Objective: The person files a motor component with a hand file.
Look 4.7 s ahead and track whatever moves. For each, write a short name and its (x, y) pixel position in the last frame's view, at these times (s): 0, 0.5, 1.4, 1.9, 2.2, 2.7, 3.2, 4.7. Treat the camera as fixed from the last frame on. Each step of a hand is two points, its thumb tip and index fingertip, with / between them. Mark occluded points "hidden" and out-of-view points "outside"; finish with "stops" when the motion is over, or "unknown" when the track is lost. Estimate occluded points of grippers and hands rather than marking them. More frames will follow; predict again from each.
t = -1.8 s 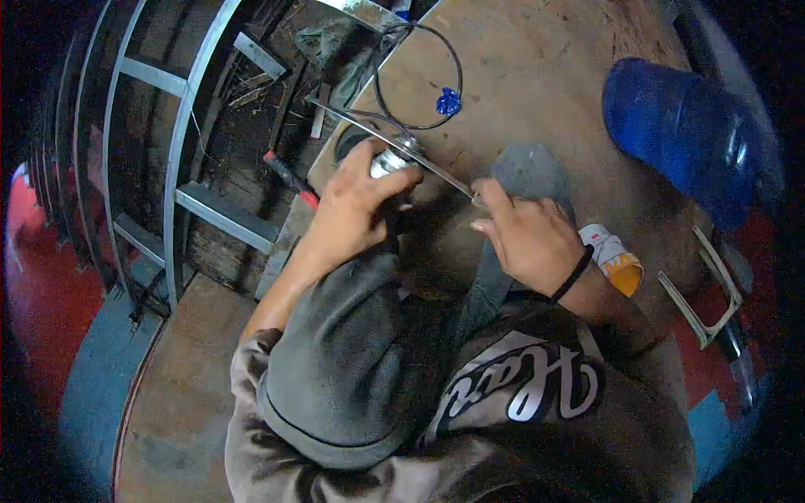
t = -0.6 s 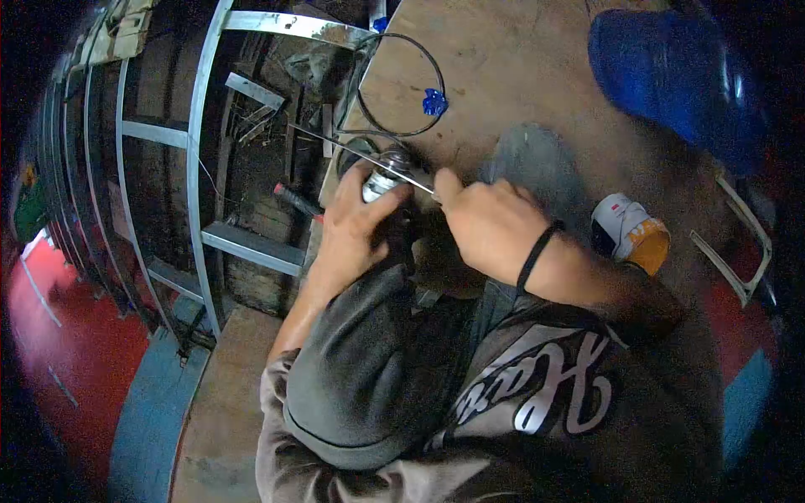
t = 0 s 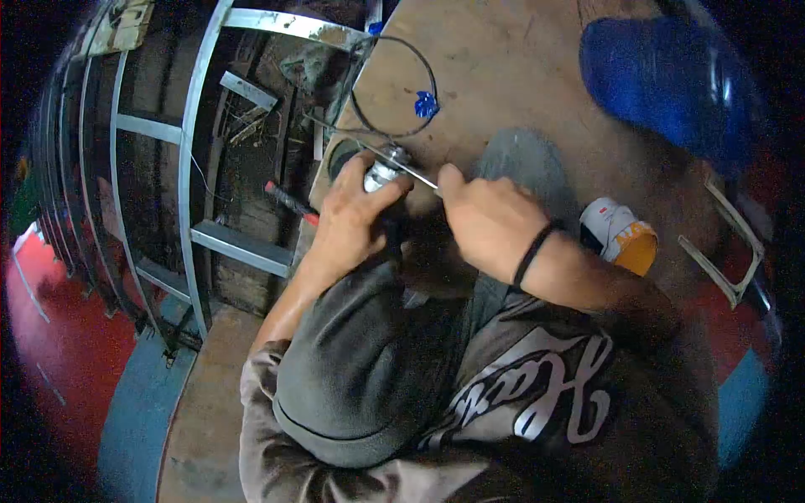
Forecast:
angle grinder with silver gear head: (382, 172) (393, 173) (389, 171) (401, 171) (393, 172) (377, 168) (388, 172) (388, 176)
long thin metal hand file: (382, 153) (404, 161) (390, 147) (380, 142) (440, 171) (448, 168) (432, 174) (456, 197)
right hand: (463, 205)/(465, 192) (445, 205)/(464, 194) (442, 185)/(451, 173) (428, 189)/(449, 172) (508, 247)/(520, 228) (507, 238)/(519, 221) (496, 229)/(496, 216) (524, 256)/(532, 254)

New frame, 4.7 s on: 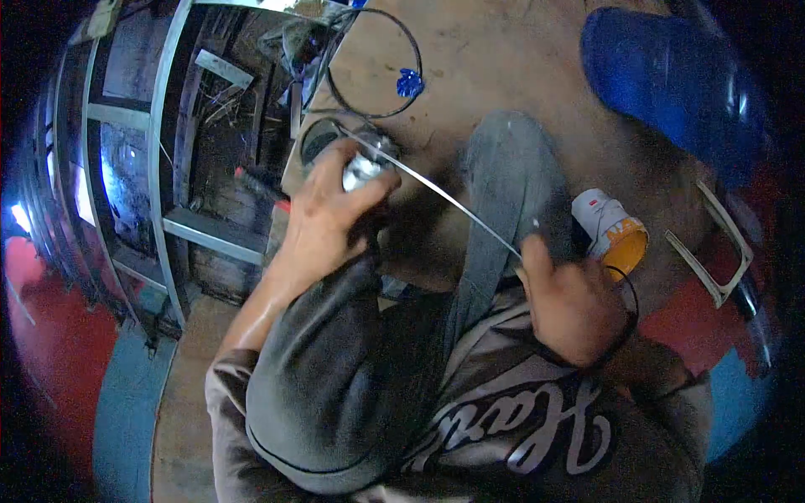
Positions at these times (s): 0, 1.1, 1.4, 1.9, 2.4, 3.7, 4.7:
angle grinder with silver gear head: (365, 169) (354, 162) (359, 164) (350, 162) (352, 172) (331, 164) (361, 165)
long thin metal hand file: (443, 195) (373, 110) (360, 131) (356, 134) (353, 148) (400, 171) (441, 185)
left hand: (365, 220)/(392, 176) (352, 215)/(374, 173) (356, 227)/(380, 172) (351, 217)/(373, 172) (343, 217)/(373, 175) (337, 220)/(361, 176) (357, 219)/(390, 179)
right hand: (517, 265)/(526, 262) (456, 205)/(452, 175) (437, 212)/(445, 194) (438, 204)/(446, 187) (441, 206)/(449, 194) (491, 238)/(483, 215) (517, 260)/(520, 238)

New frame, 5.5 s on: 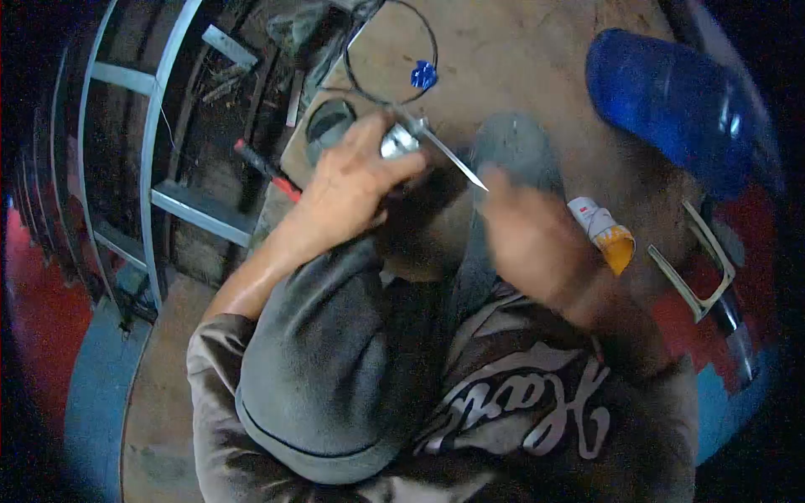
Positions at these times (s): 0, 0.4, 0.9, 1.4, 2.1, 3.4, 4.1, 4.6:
angle grinder with silver gear head: (399, 141) (404, 145) (403, 141) (371, 123) (360, 122) (423, 142) (410, 138) (398, 130)
long thin metal hand file: (440, 145) (534, 33) (433, 100) (377, 95) (373, 96) (490, 170) (470, 161) (478, 170)
left hand: (382, 190)/(426, 160) (381, 193)/(421, 160) (384, 193)/(426, 154) (358, 179)/(392, 135) (343, 172)/(383, 136) (406, 180)/(441, 159) (391, 179)/(434, 150) (382, 186)/(420, 143)
right hand: (495, 213)/(501, 200) (560, 122)/(556, 97) (507, 202)/(496, 148) (449, 175)/(440, 140) (452, 179)/(446, 155) (540, 265)/(545, 245) (536, 240)/(545, 227) (544, 266)/(547, 255)

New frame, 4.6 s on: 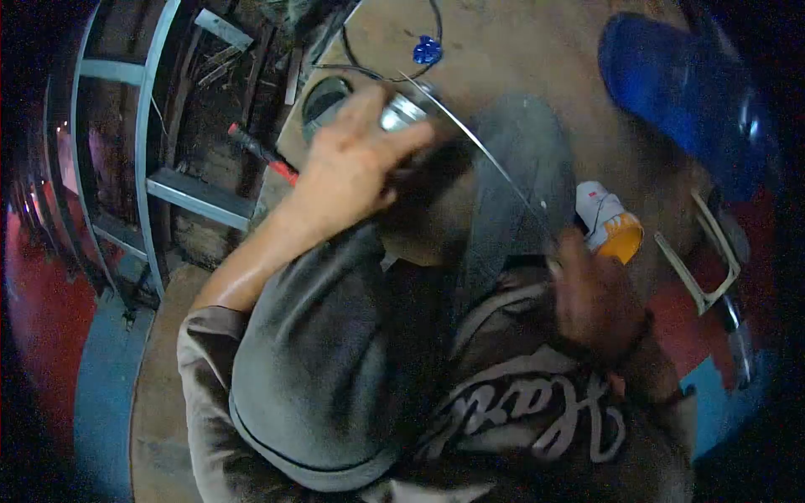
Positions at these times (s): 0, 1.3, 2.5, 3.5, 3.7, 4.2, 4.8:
angle grinder with silver gear head: (402, 114) (402, 114) (397, 116) (389, 125) stops
long thin metal hand file: (491, 158) (487, 146) (485, 147) (462, 143) (422, 117) (413, 114) (468, 7)
left hand: (385, 175)/(428, 130) (386, 172)/(431, 130) (388, 171)/(434, 127) (379, 177)/(422, 132) (381, 177)/(425, 135) (372, 171)/(412, 129) (368, 184)/(406, 141)
right hand: (557, 265)/(561, 253) (551, 248)/(561, 229) (544, 234)/(553, 223) (528, 208)/(534, 194) (467, 163)/(459, 139) (449, 153)/(455, 139) (488, 58)/(494, 49)

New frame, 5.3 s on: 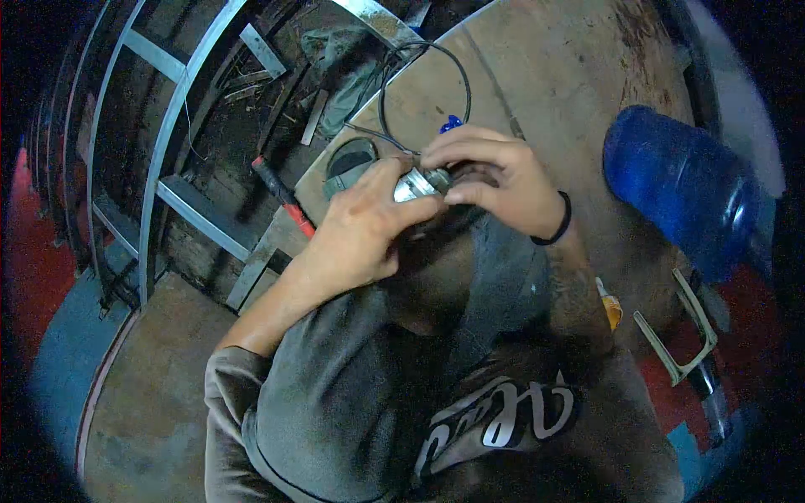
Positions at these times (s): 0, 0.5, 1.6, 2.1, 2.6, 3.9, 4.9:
angle grinder with silver gear head: (418, 186) (398, 175) (404, 164) (398, 157) (386, 162) (381, 152) (377, 135)
long thin metal hand file: (494, 86) (494, 86) (509, 94) (433, 153) (411, 154) (441, 172) (385, 100)
left hand: (396, 238)/(436, 203) (387, 226)/(425, 195) (427, 176)/(401, 134) (413, 165)/(395, 133) (403, 168)/(383, 137) (393, 149)/(389, 119) (368, 97)/(356, 80)
right hand: (452, 199)/(432, 162) (434, 177)/(413, 152) (523, 135)/(541, 115) (483, 235)/(482, 192) (460, 231)/(461, 187) (477, 260)/(480, 228) (411, 152)/(421, 142)

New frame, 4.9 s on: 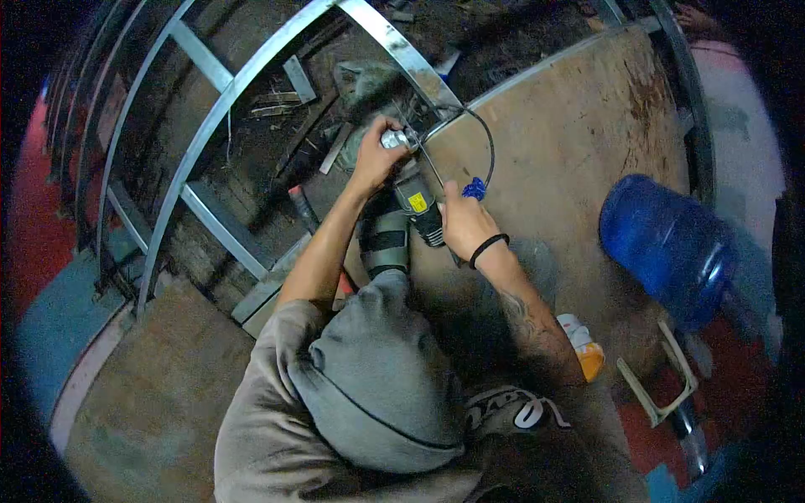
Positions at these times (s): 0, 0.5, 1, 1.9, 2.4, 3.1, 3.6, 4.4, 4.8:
angle grinder with silver gear head: (409, 182) (407, 175) (409, 182) (411, 190) (413, 191) (412, 190) (410, 194) (410, 192) (411, 201)
long thin metal hand file: (426, 156) (425, 150) (412, 129) (409, 135) (429, 168) (428, 115) (426, 106) (424, 148) (439, 177)
left hand: (406, 147)/(396, 129) (408, 147)/(397, 128) (412, 158)/(399, 133) (405, 145)/(398, 136) (400, 140)/(392, 136) (406, 156)/(402, 140) (387, 166)/(401, 138) (389, 175)/(406, 149) (388, 224)/(424, 216)
right hand: (440, 204)/(450, 196) (440, 207)/(449, 200) (429, 166)/(442, 159) (429, 176)/(442, 170) (443, 211)/(455, 205) (434, 167)/(445, 153) (407, 181)/(424, 161) (450, 200)/(458, 182) (488, 255)/(492, 218)

